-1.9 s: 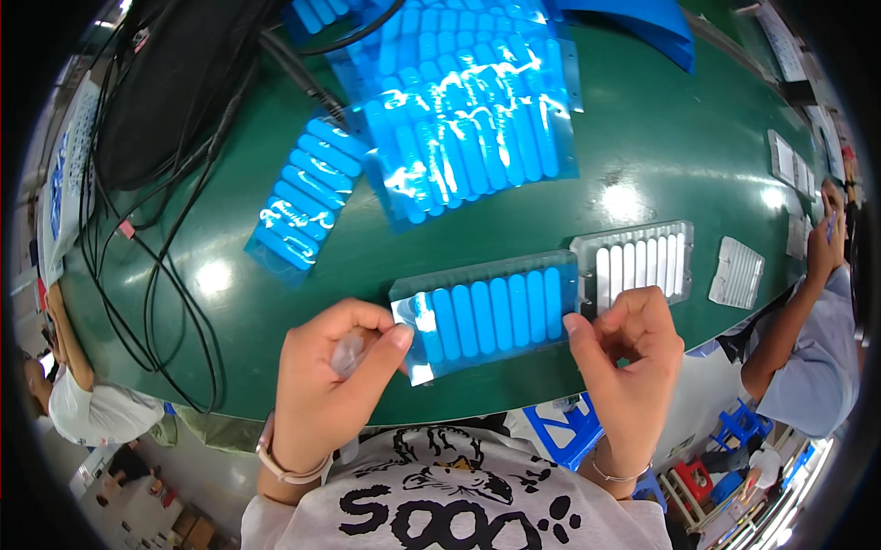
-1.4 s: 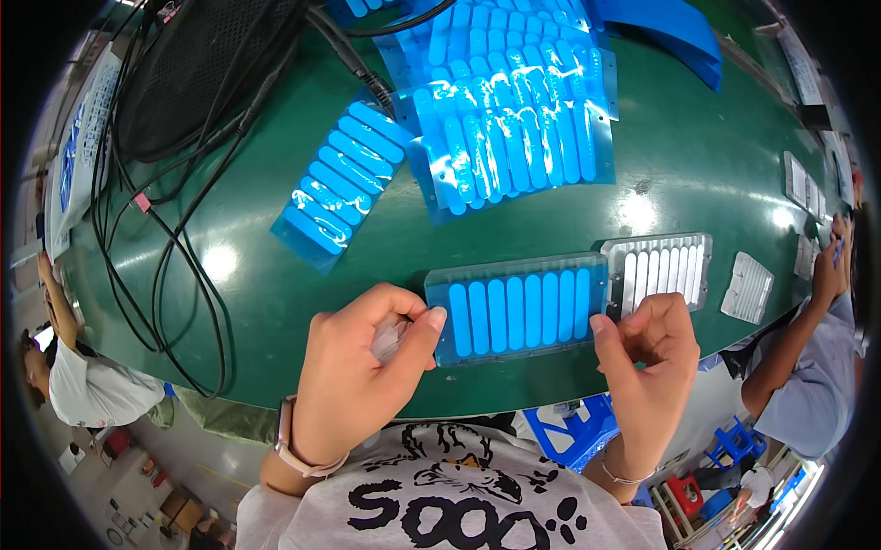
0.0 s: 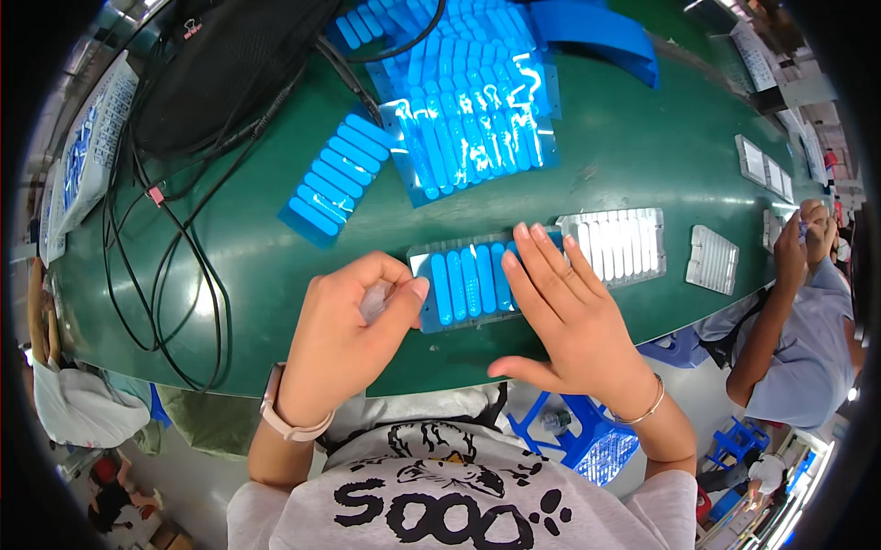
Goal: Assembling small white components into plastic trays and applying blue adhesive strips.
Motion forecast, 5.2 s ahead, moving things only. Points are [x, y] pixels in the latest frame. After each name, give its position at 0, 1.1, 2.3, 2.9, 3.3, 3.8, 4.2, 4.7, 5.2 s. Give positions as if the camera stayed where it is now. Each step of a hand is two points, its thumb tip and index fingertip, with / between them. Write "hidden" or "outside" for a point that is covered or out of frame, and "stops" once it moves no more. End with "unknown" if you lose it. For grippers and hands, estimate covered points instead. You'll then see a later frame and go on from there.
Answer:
blue adhesive sheet: [485, 279] [482, 281] [506, 220] [452, 147] [468, 138] stops
clear plastic slotted tray: [485, 276] [485, 276] [485, 276] [485, 276] [485, 276] [487, 345] [665, 262] stops
clear plastic tray with white pieces: [613, 246] [613, 246] [613, 246] [613, 246] [613, 246] [613, 246] [575, 258] [518, 279] [508, 278]
bunch of clear backing film: [376, 300] [358, 294] [396, 305] [320, 205] [345, 274] [345, 244] [350, 274] [358, 313] [368, 355]
left hand: [419, 289]/[407, 299] [405, 279]/[394, 297] [450, 179]/[420, 212] [367, 150]/[354, 163] [420, 268]/[380, 192] [394, 223]/[391, 201] [577, 304]/[589, 213] [462, 337]/[449, 242] [298, 229]/[343, 335]
right hand: [494, 370]/[511, 257] [547, 318]/[562, 268] [542, 308]/[563, 247] [519, 165]/[536, 107] [638, 222]/[664, 160] [501, 392]/[490, 300] [646, 306]/[684, 226] [665, 303]/[672, 230] [632, 43]/[648, 69]

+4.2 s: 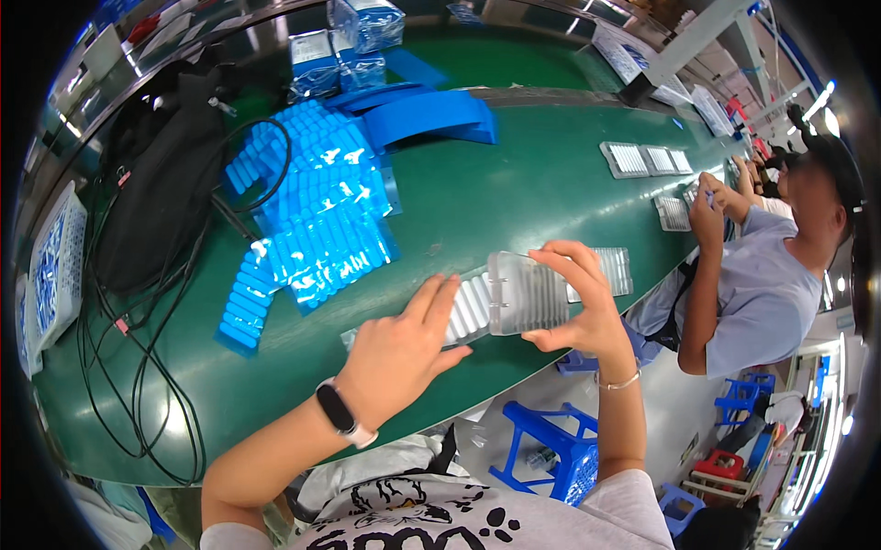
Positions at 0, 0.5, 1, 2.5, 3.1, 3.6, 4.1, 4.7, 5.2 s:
clear plastic tray with white pieces: [440, 320] [387, 350] [380, 352] stops
blue adhesive sheet: hidden hidden [427, 119] [398, 458] [367, 455] [409, 400] [404, 433] [397, 373] [371, 410]
bunch of clear backing film: [267, 372] [277, 398] [289, 425] [320, 402] [329, 404] [334, 388] [340, 401] [210, 416] [270, 448]
left hand: [460, 356]/[444, 280] [367, 404]/[334, 336] [225, 347]/[272, 415] [376, 398]/[371, 370] [382, 411]/[401, 383] [392, 402]/[378, 390] [394, 397]/[385, 388] [184, 414]/[179, 416] [326, 476]/[304, 408]
right hand: [526, 338]/[537, 258] [554, 326]/[536, 264] [467, 109]/[489, 125] [377, 410]/[378, 405] [392, 406]/[387, 400] [394, 395]/[390, 379] [411, 387]/[399, 372] [482, 378]/[486, 367] [444, 410]/[443, 398]

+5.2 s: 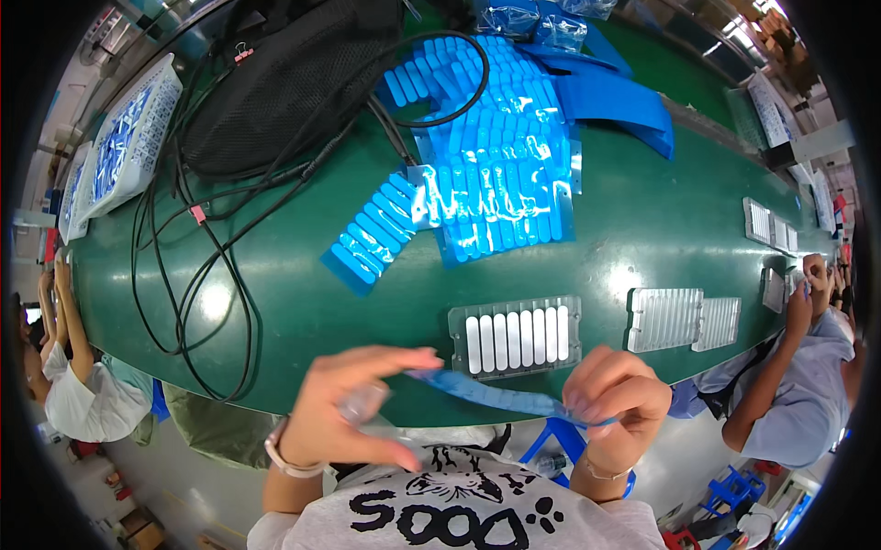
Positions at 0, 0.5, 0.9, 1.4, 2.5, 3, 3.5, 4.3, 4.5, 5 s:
blue adhesive sheet: [502, 397] [494, 377] [521, 436] [511, 361] [509, 343] stops
bunch of clear backing film: [359, 406] [381, 401] [394, 433] [409, 391] [408, 361] stops
left hand: [418, 452]/[415, 370] [436, 418]/[424, 404] [458, 476]/[450, 456] [466, 403]/[446, 397] [461, 358]/[450, 364] [458, 359]/[447, 363] [458, 360]/[443, 366] [461, 362]/[450, 365] [462, 365]/[450, 366] [459, 362]/[436, 372]
right hand: [581, 419]/[587, 408] [582, 375]/[611, 325] [568, 409]/[567, 396] [574, 372]/[572, 376] [573, 344]/[578, 370] [568, 346]/[577, 374] [569, 343]/[580, 373] [580, 326]/[583, 335] stops

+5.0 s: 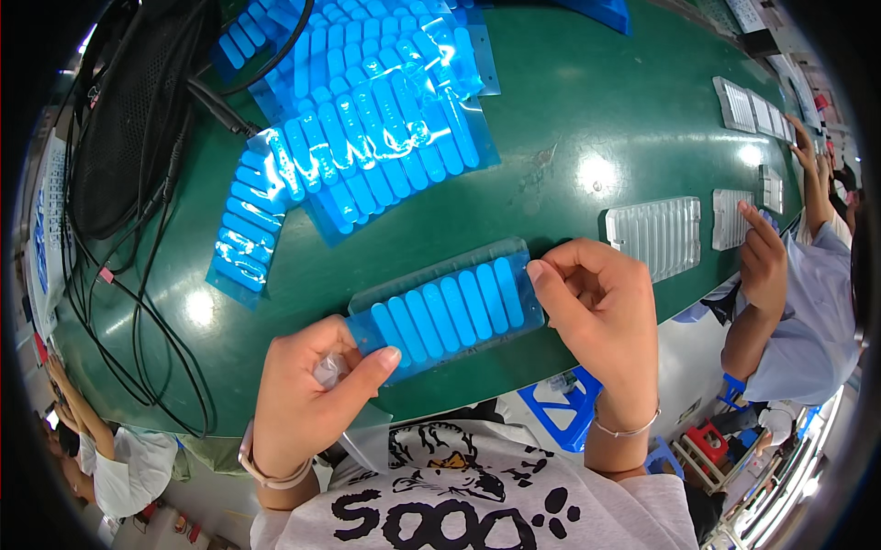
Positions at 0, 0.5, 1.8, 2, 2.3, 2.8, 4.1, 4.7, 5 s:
bunch of clear backing film: [330, 370] [333, 368] [348, 362] [348, 360] [343, 359] [338, 354] [315, 345] [325, 361] [330, 376]
left hand: [389, 355]/[368, 369] [386, 348]/[354, 370] [394, 355]/[369, 367] [392, 355]/[367, 367] [391, 352]/[364, 368] [393, 347]/[372, 365] [369, 319]/[359, 336] [378, 342]/[363, 342] [375, 351]/[361, 346]
right hand: [537, 268]/[544, 279] [537, 271]/[547, 264] [444, 411]/[425, 336] [443, 417]/[416, 331] [448, 436]/[406, 334] unknown

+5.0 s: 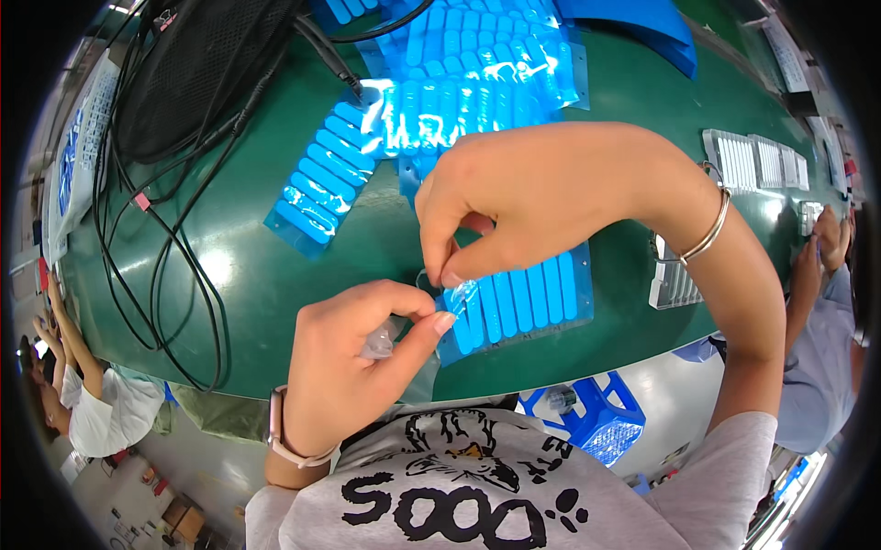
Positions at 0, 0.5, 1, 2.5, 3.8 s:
bunch of clear backing film: [383, 341] [376, 337] [372, 330] hidden [400, 394]
right hand: [462, 269]/[457, 270] [459, 274]/[475, 270] [482, 253]/[508, 232] [476, 250]/[502, 246] [478, 281]/[450, 284]

